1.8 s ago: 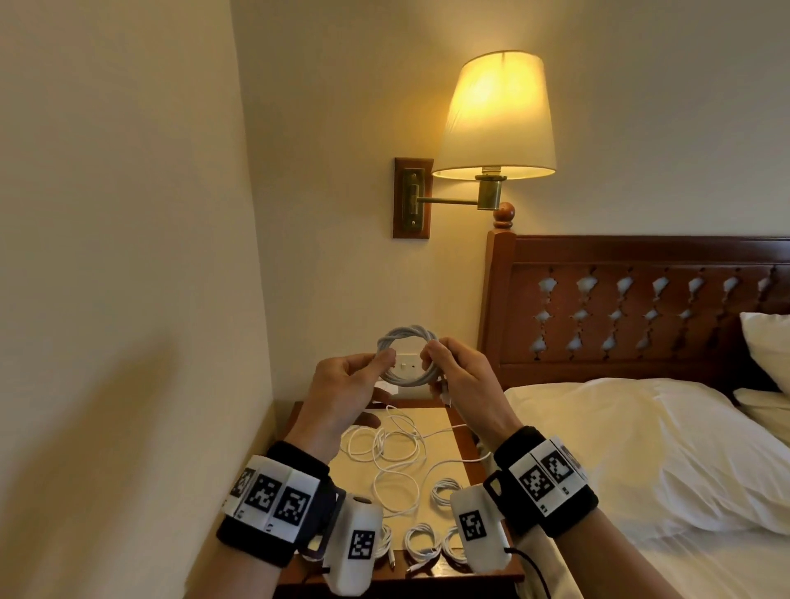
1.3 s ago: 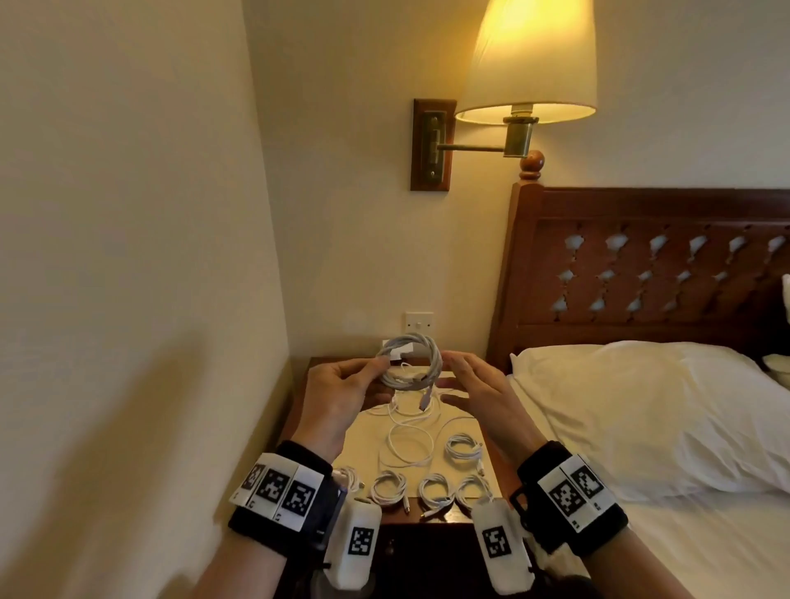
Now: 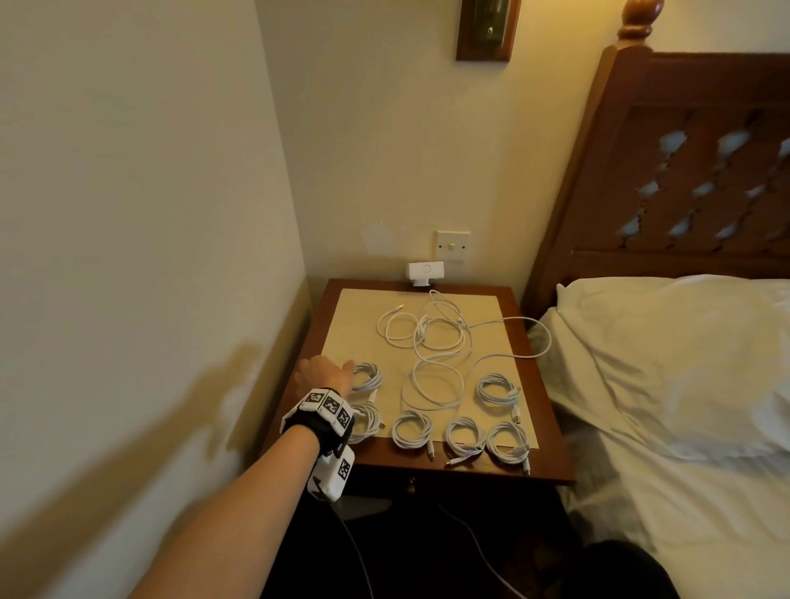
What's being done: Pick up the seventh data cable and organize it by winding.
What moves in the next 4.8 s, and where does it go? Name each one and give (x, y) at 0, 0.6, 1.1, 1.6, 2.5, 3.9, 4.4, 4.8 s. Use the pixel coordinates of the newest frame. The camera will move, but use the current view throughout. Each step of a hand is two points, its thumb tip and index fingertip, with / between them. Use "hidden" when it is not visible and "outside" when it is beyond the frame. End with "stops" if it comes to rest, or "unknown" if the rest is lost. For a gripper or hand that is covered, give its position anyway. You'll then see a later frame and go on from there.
white data cable: (426, 332) hidden hidden hidden (353, 82) (399, 277) (385, 289) (387, 334)
thin white data cable: (475, 358) (475, 358) (475, 358) (475, 358) (479, 313) (484, 349) (474, 354) (474, 354)

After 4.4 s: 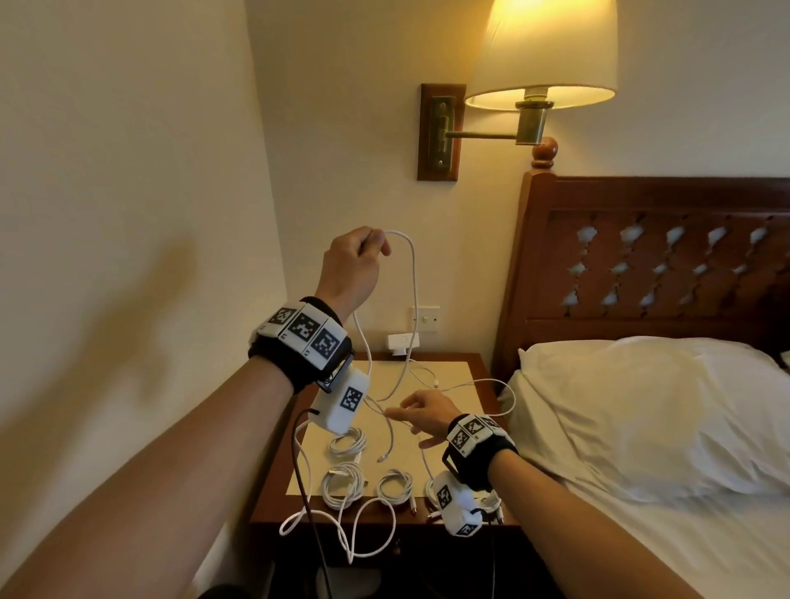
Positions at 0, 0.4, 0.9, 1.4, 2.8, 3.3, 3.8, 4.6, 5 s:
white data cable: (368, 352) (371, 390) (410, 292) (412, 281) (375, 281) (407, 311) (415, 307) (417, 264) (398, 274)
left hand: (376, 229)/(388, 254) (364, 238)/(375, 261) (380, 276)/(390, 299) (383, 280)/(392, 301) (308, 276)/(326, 289) (405, 280)/(416, 276) (404, 216)/(416, 241) (412, 252)/(423, 278) (334, 288)/(343, 315)
right hand: (388, 405)/(397, 411) (396, 414)/(387, 423) (417, 336)/(411, 335) (427, 344)/(419, 319) (486, 314)/(466, 305) (440, 247)/(442, 281) (424, 280)/(397, 309) (418, 243)/(423, 280) (462, 257)/(470, 292)

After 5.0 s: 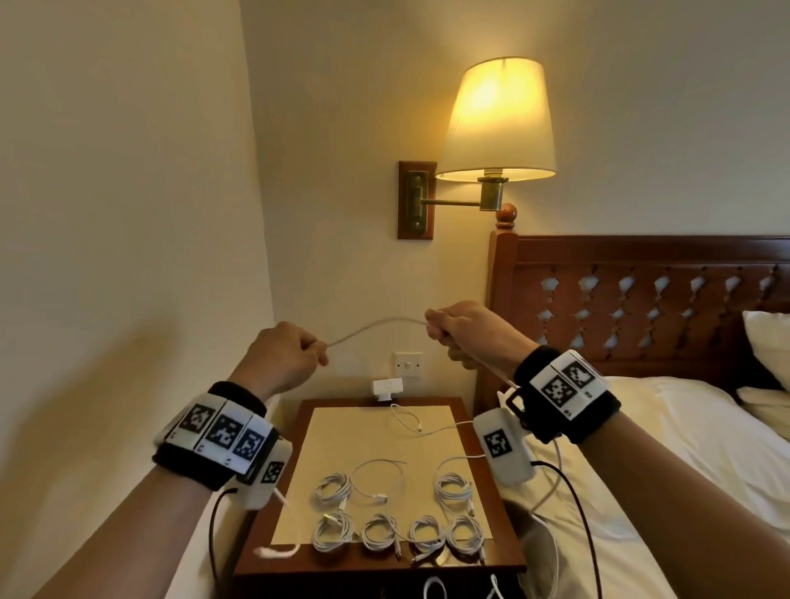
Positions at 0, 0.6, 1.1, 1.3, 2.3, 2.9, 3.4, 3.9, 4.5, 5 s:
white data cable: (377, 322) (358, 354) (356, 336) (370, 365) (399, 355) (404, 345) (402, 325) (452, 348) (427, 343) (426, 345)
left hand: (323, 335)/(330, 358) (299, 324)/(306, 326) (281, 329)/(292, 335) (343, 369)/(328, 320) (372, 348)/(375, 370) (386, 337)/(387, 362) (368, 329)/(368, 355) (456, 422)/(433, 461) (401, 292)/(396, 328) (395, 319)/(395, 351)
right hand: (428, 308)/(435, 336) (415, 331)/(422, 358) (435, 334)/(445, 362) (423, 340)/(431, 369) (420, 339)/(429, 368) (421, 330)/(428, 359) (453, 311)/(455, 333) (462, 299)/(447, 318) (443, 316)/(426, 339) (453, 308)/(442, 323)

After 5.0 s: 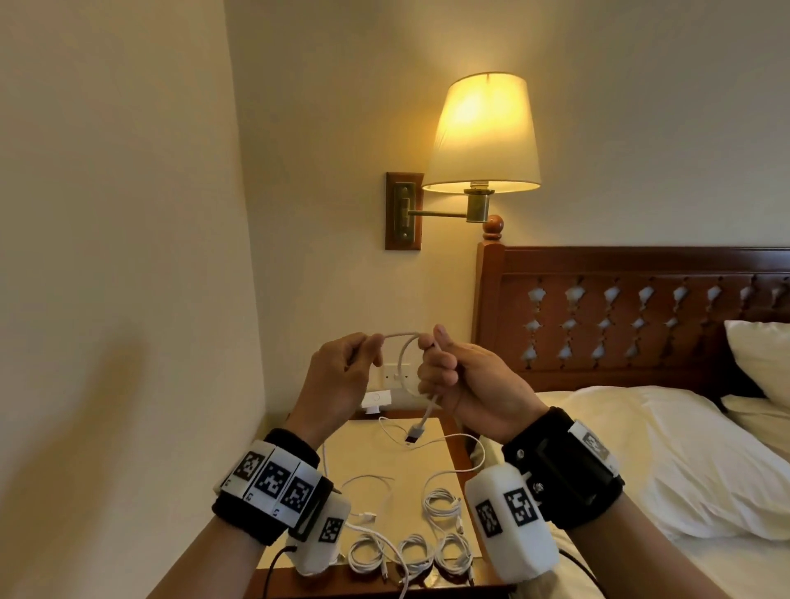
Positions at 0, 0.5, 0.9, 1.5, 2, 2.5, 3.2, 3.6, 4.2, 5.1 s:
white data cable: (410, 362) (444, 364) (423, 368) (418, 363) (448, 368) (419, 378) (462, 334) (434, 375) (415, 378) (414, 388)
left hand: (378, 335)/(378, 368) (442, 424)/(417, 460) (411, 338)/(400, 369) (390, 358)/(389, 392) (446, 433)/(426, 474) (404, 331)/(396, 357) (394, 431)/(392, 467) (426, 378)/(411, 403) (397, 338)/(393, 376) (410, 354)/(399, 368)
right hand: (437, 325)/(426, 341) (443, 320)/(430, 340) (424, 336)/(404, 363) (442, 321)/(438, 335) (443, 323)/(430, 346) (424, 343)/(403, 373) (479, 295)/(465, 309) (426, 332)/(411, 360) (438, 335)/(414, 358) (418, 357)/(398, 383)

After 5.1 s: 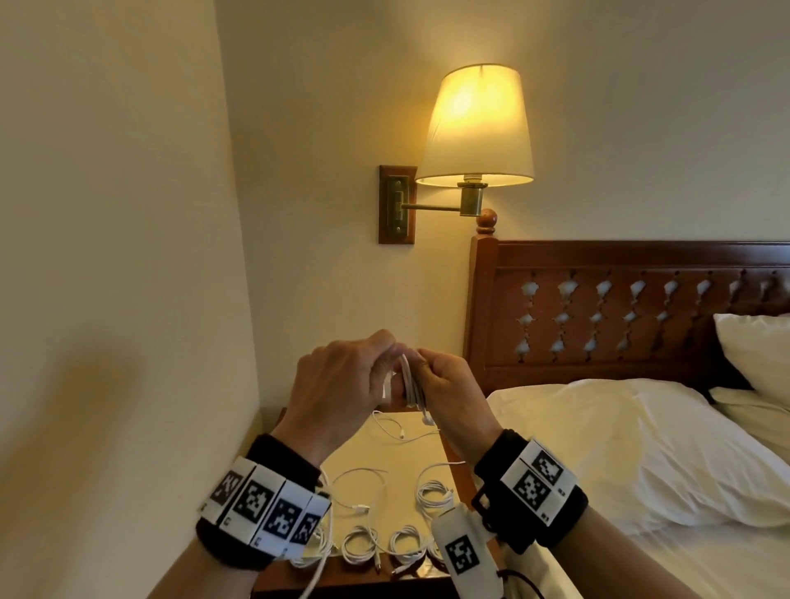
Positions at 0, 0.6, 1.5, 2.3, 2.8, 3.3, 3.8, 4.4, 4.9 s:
white data cable: (405, 380) (429, 351) (394, 373) (396, 359) (390, 356) (389, 357) (389, 350) (390, 353) (401, 350)
left hand: (401, 346)/(389, 360) (367, 373)/(361, 405) (396, 338)/(402, 345) (390, 312)/(393, 362) (376, 317)/(375, 365) (373, 319)/(381, 363) (366, 308)/(379, 349) (366, 310)/(380, 352) (383, 320)/(398, 364)
right hand: (409, 349)/(389, 376) (464, 307)/(444, 320) (407, 333)/(390, 366) (405, 311)/(388, 338) (419, 364)/(414, 376) (392, 363)/(401, 372) (391, 362)/(402, 351) (409, 388)/(390, 373) (429, 327)/(408, 341)

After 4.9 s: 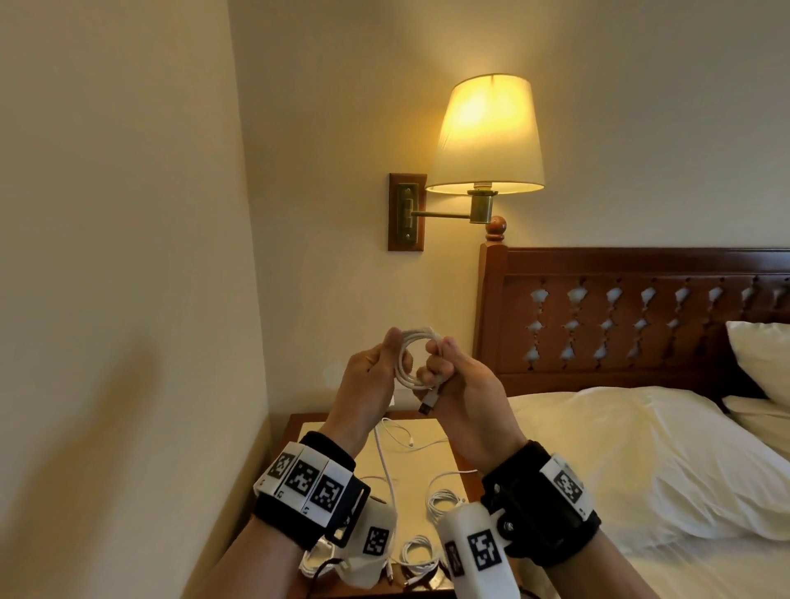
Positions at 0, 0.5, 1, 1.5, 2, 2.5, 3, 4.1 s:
white data cable: (418, 358) (471, 341) (420, 374) (426, 361) (414, 362) (436, 346) (429, 352) (409, 376)
left hand: (400, 328)/(416, 372) (417, 436)/(397, 460) (412, 338)/(408, 360) (379, 372)/(386, 369) (392, 349)/(414, 354) (377, 378)/(387, 367) (367, 385)/(371, 380) (397, 337)/(399, 374)
right hand: (447, 335)/(426, 349) (486, 320)/(468, 339) (444, 347)/(421, 373) (454, 330)/(441, 350) (443, 333)/(427, 354) (459, 319)/(443, 338) (454, 324)/(441, 341) (422, 339)/(409, 340)

